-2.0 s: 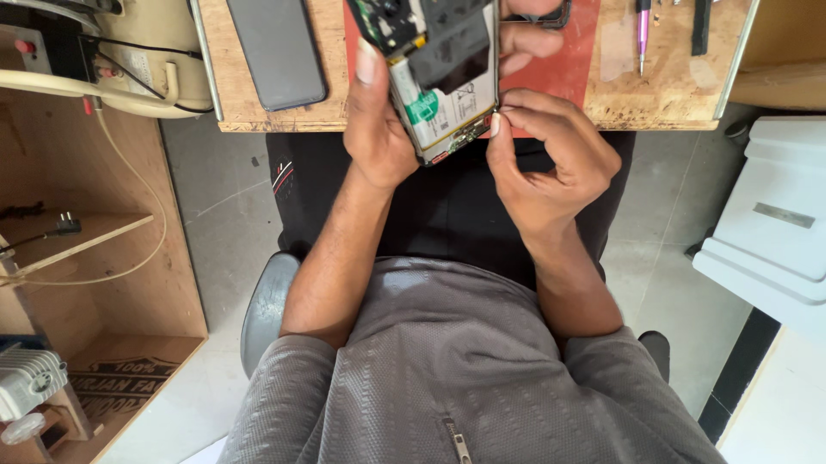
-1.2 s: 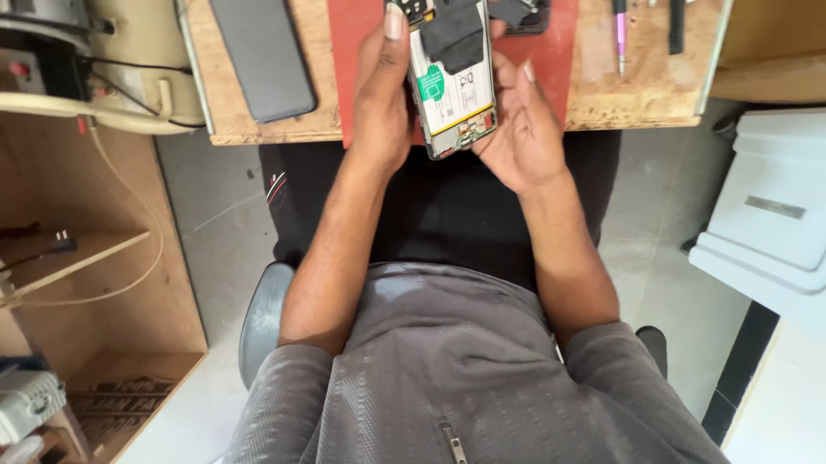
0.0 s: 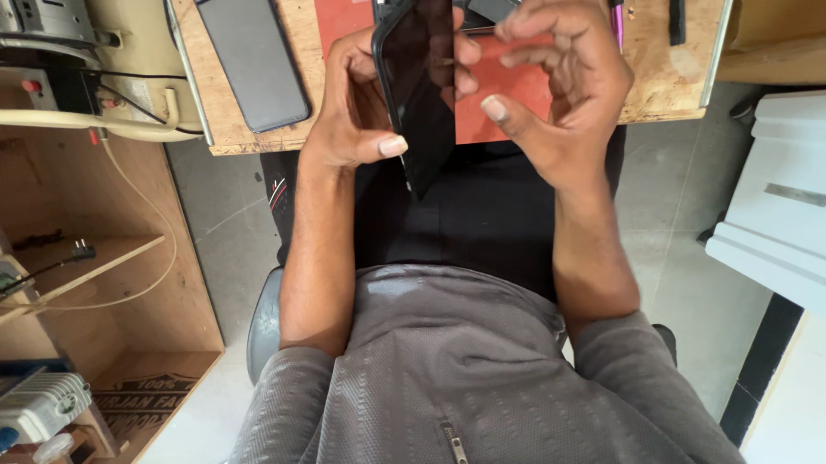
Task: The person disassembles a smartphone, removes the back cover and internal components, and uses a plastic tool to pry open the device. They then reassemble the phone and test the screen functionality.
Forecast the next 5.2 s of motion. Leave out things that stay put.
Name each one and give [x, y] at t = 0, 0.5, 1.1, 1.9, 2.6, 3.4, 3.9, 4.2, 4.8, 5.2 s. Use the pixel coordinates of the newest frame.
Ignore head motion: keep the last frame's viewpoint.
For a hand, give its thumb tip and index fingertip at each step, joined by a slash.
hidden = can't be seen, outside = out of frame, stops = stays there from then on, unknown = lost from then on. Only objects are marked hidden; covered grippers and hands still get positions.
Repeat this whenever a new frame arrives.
black smartphone with exposed internals: [418, 88] [426, 111] [434, 90] [431, 106] [439, 96] [360, 66] [380, 40] [392, 37] [415, 65] [420, 91]
thin clear plastic pry sheet: [590, 44] [590, 44] [590, 44] [590, 44] [590, 44] [590, 44] [580, 48] [573, 51] [558, 57] [500, 17]
left hand: [404, 145]/[443, 29] [397, 167]/[443, 90] [410, 157]/[451, 45] [409, 168]/[457, 81] [418, 171]/[459, 40] [333, 115]/[384, 17] [344, 64]/outside [362, 65]/outside [372, 93]/[449, 25] [363, 127]/[438, 48]
right hand: [482, 97]/[517, 32] [452, 115]/[487, 33] [463, 85]/[510, 25] [459, 60]/[501, 17] [456, 97]/[508, 37] [472, 104]/[411, 108] [556, 121]/[601, 64] [572, 131]/[588, 123] [566, 42]/[573, 35] outside

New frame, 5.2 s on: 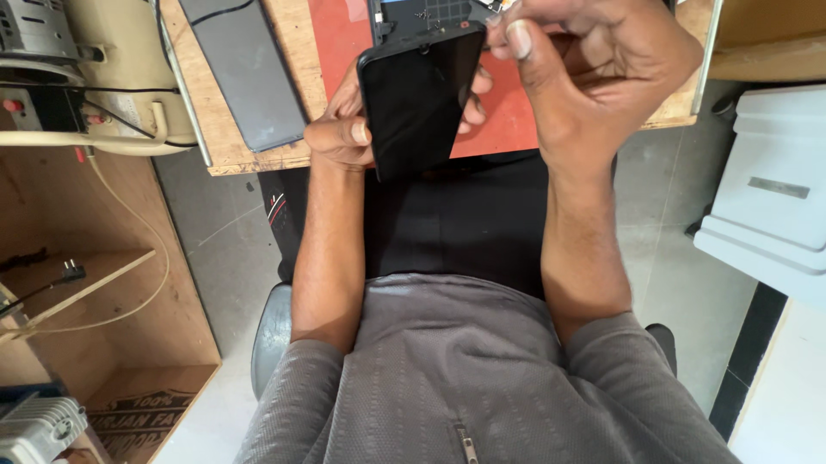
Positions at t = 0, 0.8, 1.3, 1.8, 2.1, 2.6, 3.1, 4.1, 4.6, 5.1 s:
black smartphone with exposed internals: [418, 103] [411, 111] [410, 113] [414, 119] [411, 121] [407, 107] [397, 46] [424, 72] stops
thin clear plastic pry sheet: [498, 31] [494, 52] [495, 63] [507, 106] [492, 112] [539, 37] [501, 34] [514, 50] [508, 93] [501, 93]
left hand: [362, 142]/[434, 60] [355, 144]/[385, 64] [350, 145]/[377, 83] [352, 150]/[389, 92] [351, 147]/[387, 88] [354, 143]/[400, 62] [330, 39]/[414, 1] [410, 33]/[397, 23] [405, 30]/[391, 19] [404, 31]/[395, 20]
right hand: [518, 14]/[531, 9] [503, 28]/[512, 32] [492, 38]/[506, 52] [498, 54]/[506, 65] [484, 60]/[490, 78] [552, 11]/outside [505, 29]/outside [520, 47]/outside [508, 90]/[521, 82] [499, 93]/[507, 85]

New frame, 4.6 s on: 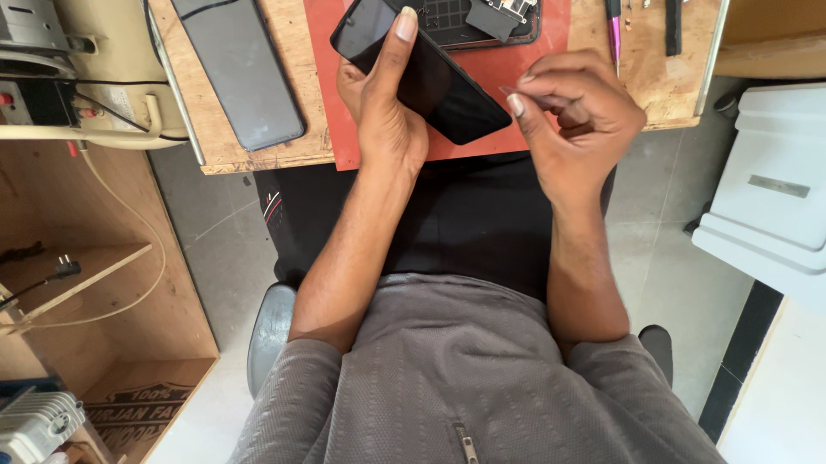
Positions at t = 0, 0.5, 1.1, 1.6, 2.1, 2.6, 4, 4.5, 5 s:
black smartphone with exposed internals: [422, 71] [421, 70] [420, 69] [421, 69] [420, 73] [423, 75] [474, 75] stops
thin clear plastic pry sheet: [511, 95] [503, 95] [500, 94] [493, 86] [492, 81] [493, 75] [516, 85] [519, 79] [517, 57]
left hand: [406, 29]/[392, 17] [405, 30]/[395, 18] [407, 30]/[395, 15] [387, 32]/[390, 28] [414, 33]/[389, 22] [410, 36]/[385, 26] [439, 82]/[447, 59] [454, 92]/[458, 69] [467, 97]/[467, 75]
right hand: [511, 92]/[525, 84] [501, 94]/[510, 86] [496, 92]/[504, 91] [488, 85]/[496, 81] [488, 86]/[497, 78] [485, 92]/[493, 81] [517, 74]/[524, 69] [513, 76]/[523, 64] [509, 71]/[520, 63]

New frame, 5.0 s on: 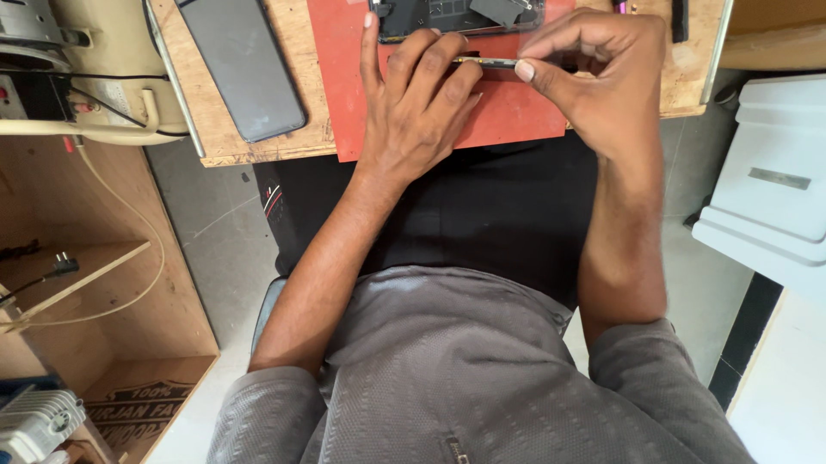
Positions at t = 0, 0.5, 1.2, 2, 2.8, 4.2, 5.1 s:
black smartphone with exposed internals: [485, 66] [486, 60] [485, 56] [487, 56] [486, 58] [471, 53] [476, 67]
thin clear plastic pry sheet: [527, 46] [527, 26] [520, 35] [537, 76] [618, 18] [598, 1] [598, 1]
left hand: [473, 90]/[473, 66] [471, 89]/[468, 64] [474, 85]/[465, 47] [474, 82]/[468, 49] [467, 81]/[468, 58] [445, 103]/[439, 51] [463, 103]/[471, 35]
right hand: [517, 62]/[529, 53] [517, 49]/[527, 43] [517, 50]/[517, 42] [552, 61]/[555, 62] [638, 33]/[646, 20] [507, 82]/[517, 61] [505, 90]/[478, 86]

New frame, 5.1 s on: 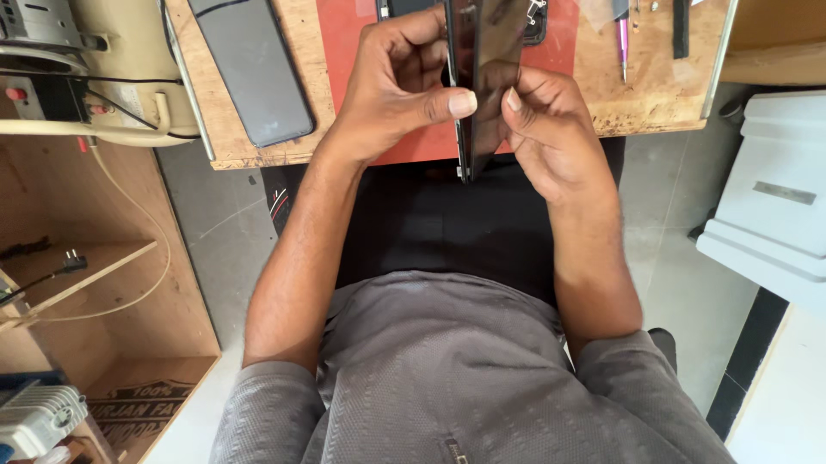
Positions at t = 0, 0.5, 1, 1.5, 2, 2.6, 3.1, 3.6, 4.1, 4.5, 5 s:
black smartphone with exposed internals: [483, 75] [489, 76] [482, 79] [484, 75] [497, 71] [512, 65] [532, 61] [538, 58] [536, 60] [537, 60] [493, 127]
left hand: [470, 110]/[479, 44] [473, 119]/[486, 35] [478, 112]/outside [497, 105]/[485, 4] [531, 91]/[496, 28] [562, 63]/[484, 22] [587, 48]/[504, 48] [597, 49]/[509, 69] [596, 55]/[515, 73] [599, 49]/[512, 49] [421, 131]/[487, 43]
right hand: [511, 98]/[484, 93] [510, 92]/[481, 95] [507, 95]/[485, 110] [509, 98]/[479, 96] [512, 103]/[495, 44] [556, 83]/[520, 68] [575, 82]/[526, 80] [583, 83]/[519, 74] [580, 88]/[522, 114] [580, 96]/[511, 87] [570, 130]/[452, 126]

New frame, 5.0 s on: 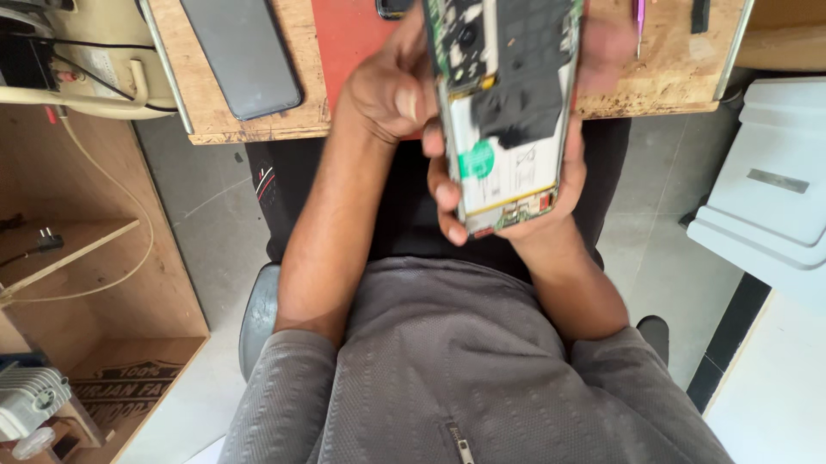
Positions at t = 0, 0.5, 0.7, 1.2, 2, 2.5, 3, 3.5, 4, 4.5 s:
black smartphone with exposed internals: [503, 103] [470, 103] [453, 105] [442, 105] [404, 89] [391, 93] [391, 93] [395, 97] stops
left hand: [427, 104]/[500, 9] [409, 119]/[494, 36] [413, 139]/[517, 32] [400, 167]/[525, 28] [354, 149]/[470, 14] [348, 150]/[463, 19] [364, 130]/[472, 20] [379, 53]/[468, 32] [376, 68]/[466, 3] [353, 170]/[460, 1]
right hand: [584, 109]/[458, 102] [561, 95]/[441, 95] [556, 93]/[432, 95] [552, 94]/[431, 101] [565, 145]/[549, 107] [535, 150]/[536, 132] [527, 153]/[534, 138] [529, 158]/[534, 143] [529, 170]/[527, 151] [541, 175]/[535, 155]

